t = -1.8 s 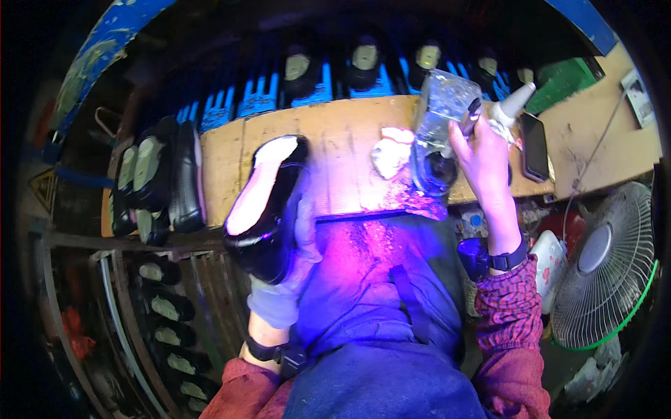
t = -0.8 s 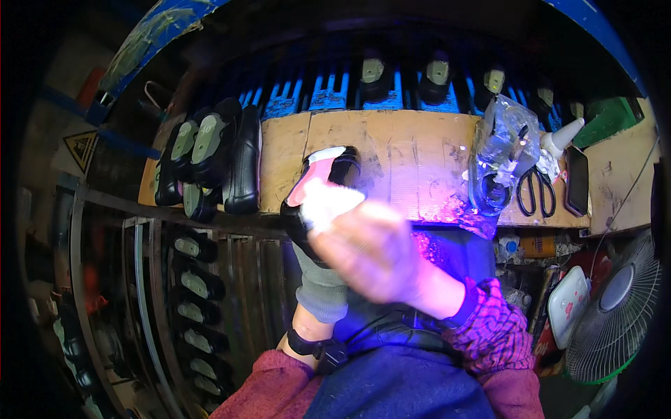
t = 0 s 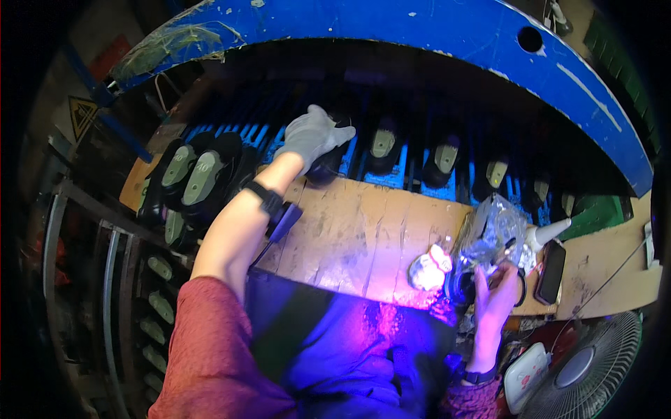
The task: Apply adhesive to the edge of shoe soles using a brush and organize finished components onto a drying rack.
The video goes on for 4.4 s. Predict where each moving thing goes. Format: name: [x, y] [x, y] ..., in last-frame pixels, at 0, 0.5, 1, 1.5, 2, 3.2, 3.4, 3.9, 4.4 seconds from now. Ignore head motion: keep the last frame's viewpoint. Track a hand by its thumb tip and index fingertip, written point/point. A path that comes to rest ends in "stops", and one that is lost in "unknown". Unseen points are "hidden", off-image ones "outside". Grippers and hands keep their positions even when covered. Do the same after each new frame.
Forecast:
black leather shoe: [327, 155] [350, 144] stops
black leather shoe: [210, 174] [210, 174] [242, 166] [347, 228] [356, 301] [347, 324] [348, 326] [352, 324] [359, 305]
glue brush: [497, 262] [508, 277] [499, 289] [495, 292] [500, 311] [414, 298] [424, 330] [438, 385] [453, 391]
left hand: [349, 133]/[320, 126] [324, 119]/[295, 120] [241, 194]/[229, 145] [355, 239]/[363, 189] [359, 300]/[345, 254] [348, 345]/[344, 308] [347, 331]/[342, 298] [347, 318]/[351, 306] [350, 350]/[354, 278]
right hand: [481, 269]/[497, 271] [497, 280]/[501, 273] [490, 285]/[495, 284] [490, 288]/[494, 287] [502, 302]/[502, 301] [405, 287]/[413, 293] [412, 320]/[420, 325] [415, 375]/[429, 371] [432, 385]/[452, 377]

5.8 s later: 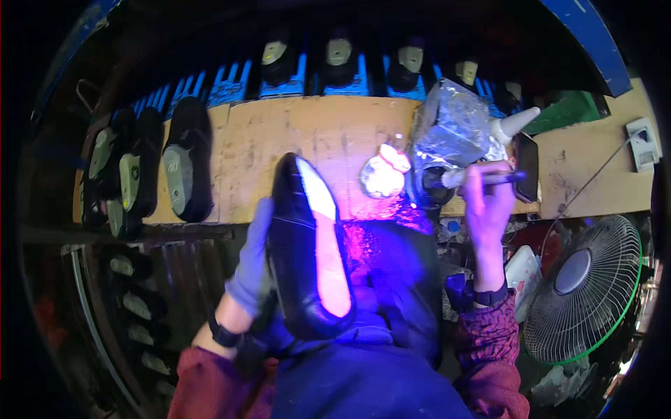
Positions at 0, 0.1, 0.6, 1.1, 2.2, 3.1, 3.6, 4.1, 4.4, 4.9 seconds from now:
black leather shoe: [309, 247] [299, 239] [313, 227] [313, 228] [272, 269] [293, 221] [273, 214] [230, 70] [246, 66] [246, 66]
black leather shoe: [188, 159] [188, 159] [188, 159] [188, 159] [188, 159] [188, 159] [188, 159] [188, 159] [199, 158] [221, 156]
glue brush: [477, 179] [458, 184] [396, 217] [369, 219] [373, 286] [406, 77] [389, 189] [481, 173] [475, 178] [465, 181]
left hand: [277, 223]/[288, 210] [255, 247]/[294, 223] [296, 246]/[327, 240] [288, 242]/[323, 230] [334, 266]/[307, 221] [308, 265]/[298, 209] [289, 247]/[295, 204] [263, 46]/[245, 56] [248, 54]/[226, 61] [225, 197]/[224, 128]
right hand: [465, 169]/[467, 174] [454, 175]/[461, 177] [395, 206]/[399, 214] [351, 206]/[363, 200] [317, 310]/[311, 277] [419, 59]/[413, 70] [379, 182]/[389, 181] [492, 156]/[489, 163] [470, 170]/[467, 173] [456, 177]/[462, 173]

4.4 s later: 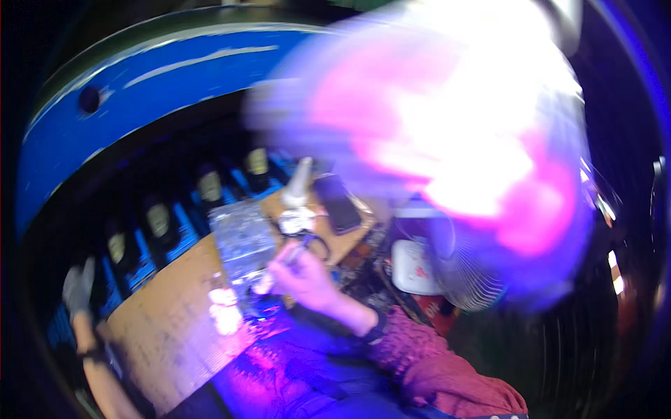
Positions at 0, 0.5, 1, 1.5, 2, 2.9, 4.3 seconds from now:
black leather shoe: [118, 375] [128, 367] [102, 358] [229, 413] [228, 409] [235, 415] [234, 405]
glue brush: [281, 267] [277, 275] [283, 276] [216, 328] [182, 309] [281, 396] [224, 346]
left hand: [89, 263]/[79, 274] [154, 391]/[113, 344] [146, 373]/[82, 356] [237, 413]/[222, 405] outside/[222, 403] [219, 404]/[212, 401] outside/[216, 386]
right hand: [272, 266]/[273, 268] [268, 278]/[271, 270] [277, 280]/[276, 273] [209, 317]/[214, 318] [172, 305]/[180, 307] [264, 402]/[275, 398] [205, 336]/[211, 334]

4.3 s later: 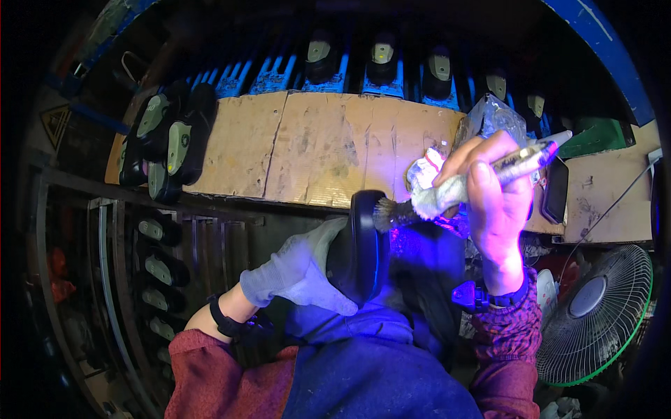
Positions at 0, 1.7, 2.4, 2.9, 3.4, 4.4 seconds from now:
black leather shoe: [362, 247] [358, 208] [349, 184] [289, 209] [332, 196] [355, 191]
glue brush: [470, 184] [414, 155] [373, 286] [420, 216] [475, 141] [513, 177]
left hand: [351, 307]/[353, 220] [350, 215]/[360, 211] [331, 209]/[359, 199] [331, 227]/[322, 207] [336, 230]/[311, 194] [342, 220]/[342, 164]
right hand: [468, 159]/[468, 164] [398, 144]/[414, 158] [367, 281]/[387, 263] [388, 249]/[382, 230] [492, 118]/[481, 128] [510, 165]/[505, 177]

